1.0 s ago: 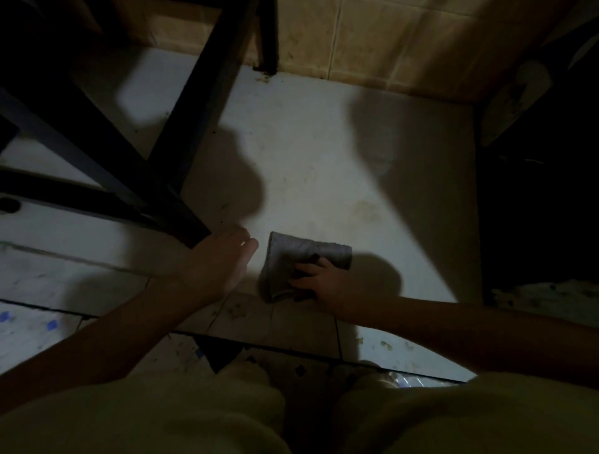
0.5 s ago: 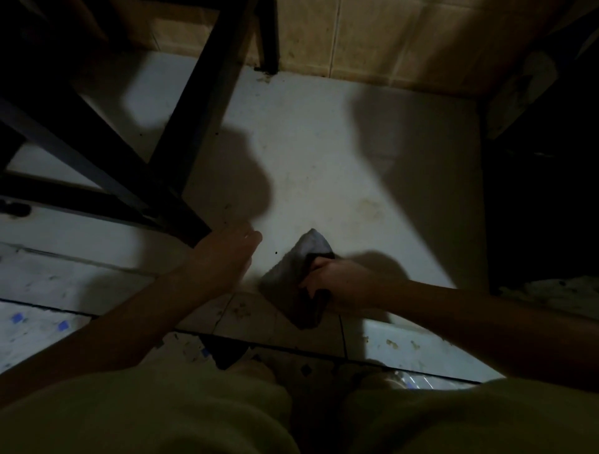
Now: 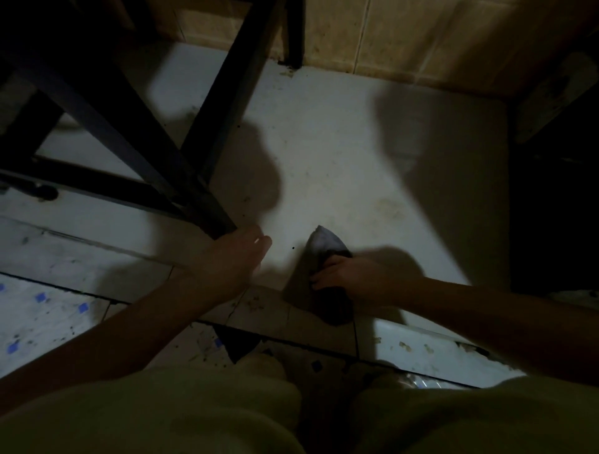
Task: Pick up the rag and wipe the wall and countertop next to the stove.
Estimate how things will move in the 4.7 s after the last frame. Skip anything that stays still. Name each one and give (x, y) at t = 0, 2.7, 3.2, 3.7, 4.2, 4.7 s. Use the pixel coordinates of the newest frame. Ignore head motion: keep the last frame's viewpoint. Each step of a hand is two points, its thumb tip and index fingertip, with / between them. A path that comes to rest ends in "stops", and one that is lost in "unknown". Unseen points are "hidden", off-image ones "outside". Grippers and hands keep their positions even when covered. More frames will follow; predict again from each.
gray folded rag: (323, 270) (378, 229) (341, 198) (371, 146) (344, 231) (392, 289)
left hand: (260, 251)/(266, 241) (288, 218)/(288, 214) (278, 215)/(285, 209) (277, 212)/(282, 200) (288, 221)/(291, 215) (287, 237)/(287, 233)
right hand: (335, 286)/(312, 281) (376, 249)/(367, 225) (350, 211)/(330, 196) (370, 156)/(360, 146) (347, 252)/(331, 230) (402, 365)/(382, 318)

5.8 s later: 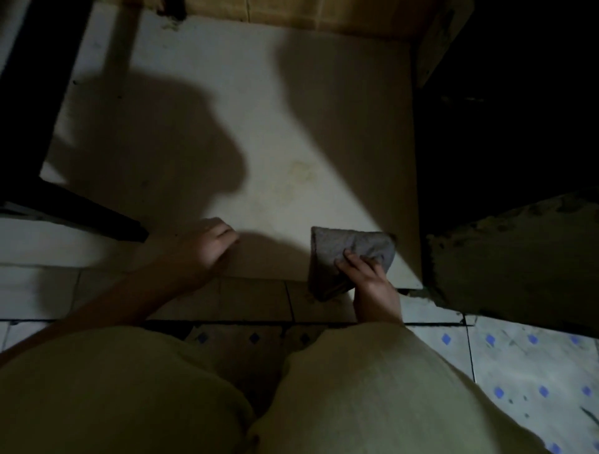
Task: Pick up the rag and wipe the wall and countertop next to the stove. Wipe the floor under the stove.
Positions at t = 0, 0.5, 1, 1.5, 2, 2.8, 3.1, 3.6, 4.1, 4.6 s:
gray folded rag: (347, 257) (250, 256) (183, 267) outside hidden hidden hidden hidden hidden hidden
left hand: (239, 245)/(236, 239) (100, 322)/(109, 305) outside outside unknown
right hand: (354, 298)/(336, 261) (255, 278)/(233, 258) (168, 297)/(162, 279) outside unknown

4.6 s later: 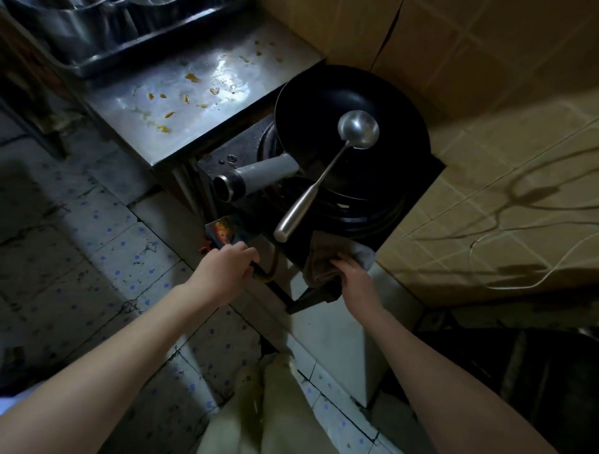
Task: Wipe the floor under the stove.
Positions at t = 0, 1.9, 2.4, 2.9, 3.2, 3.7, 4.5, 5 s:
gray folded rag: (335, 258) (324, 258) (287, 241) (250, 201) (243, 187) (239, 163) (239, 151) (221, 158)
left hand: (253, 263)/(261, 252) (224, 256)/(229, 249) (139, 195)/(154, 190) (141, 148)/(155, 149) (147, 129)/(158, 131) (141, 87)/(157, 92) (133, 81)/(149, 86) (118, 79)/(132, 84)
right hand: (340, 273)/(330, 260) (329, 272)/(316, 253) (283, 248)/(285, 234) (244, 212)/(249, 199) (234, 199)/(242, 177) (231, 168)/(241, 150) (229, 158)/(240, 138) (214, 170)/(220, 152)

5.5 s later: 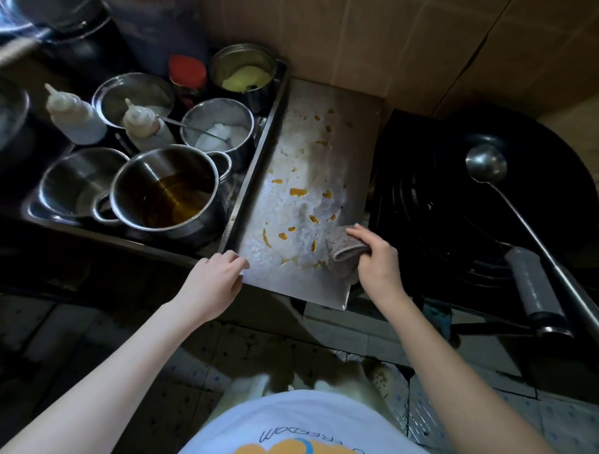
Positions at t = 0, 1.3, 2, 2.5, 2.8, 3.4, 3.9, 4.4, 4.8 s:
gray folded rag: (345, 250) (325, 227) (279, 235) (307, 202) (309, 231) (268, 227) (317, 185) (286, 192) (315, 159)
left hand: (242, 272)/(249, 261) (233, 271)/(239, 259) (229, 270)/(235, 258) (219, 270)/(225, 260) (213, 269)/(217, 257) (217, 264)/(220, 251) (231, 248)/(233, 238) (250, 225)/(252, 214) (259, 206)/(261, 199)
right hand: (369, 255)/(351, 229) (322, 244)/(311, 227) (283, 255)/(263, 239) (312, 220)/(292, 202) (312, 255)/(292, 237) (280, 244)/(251, 230) (326, 204)/(305, 188) (295, 207)/(273, 197) (323, 173)/(305, 161)

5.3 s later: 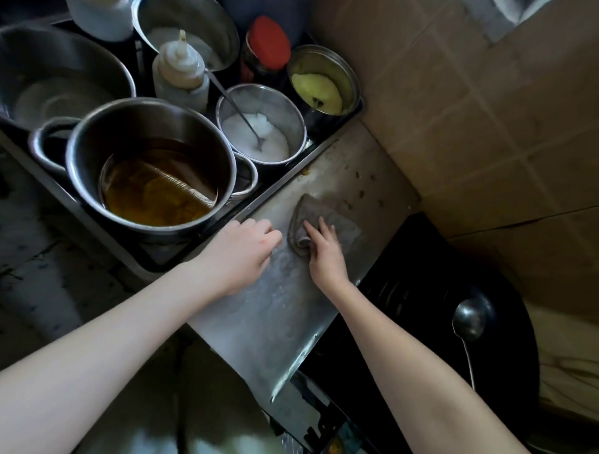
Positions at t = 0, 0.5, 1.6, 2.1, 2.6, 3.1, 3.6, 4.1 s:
gray folded rag: (321, 226) (327, 186) (359, 171) (376, 182) (363, 146) (353, 176) (388, 170) (346, 153)
left hand: (275, 244)/(282, 232) (280, 237)/(288, 226) (304, 218)/(310, 207) (305, 209)/(309, 201) (306, 209)/(308, 202) (304, 212)/(307, 203) (302, 211)/(305, 203) (295, 215)/(299, 205)
right hand: (317, 244)/(306, 220) (331, 203)/(318, 180) (363, 189)/(352, 164) (379, 197)/(372, 179) (362, 159)/(355, 141) (356, 192)/(343, 174) (385, 178)/(381, 163) (349, 166)/(337, 144)

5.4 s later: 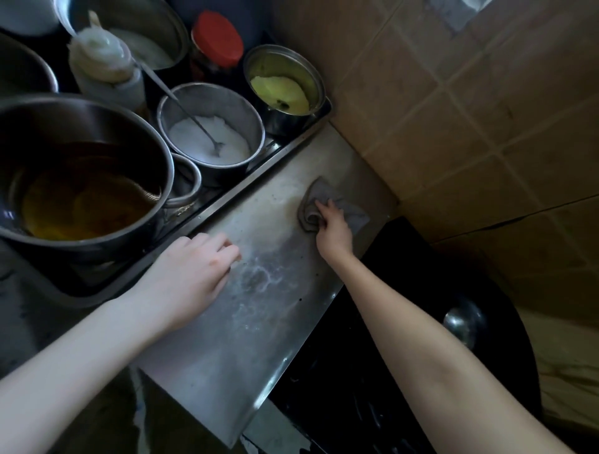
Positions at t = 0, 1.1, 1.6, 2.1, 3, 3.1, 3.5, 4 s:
gray folded rag: (329, 208) (298, 185) (204, 277) (258, 271) (206, 339) (203, 344) (207, 335) (207, 335)
left hand: (233, 265)/(242, 252) (124, 331)/(140, 306) (74, 334)/(93, 309) (65, 338)/(89, 313) (93, 375)/(120, 351) (117, 376)/(143, 354) (231, 436)/(244, 418) outside
right hand: (327, 225)/(316, 199) (287, 192)/(284, 171) (196, 309)/(174, 274) (254, 300)/(237, 272) (191, 383)/(184, 338) (184, 397)/(190, 351) outside/(286, 444) outside

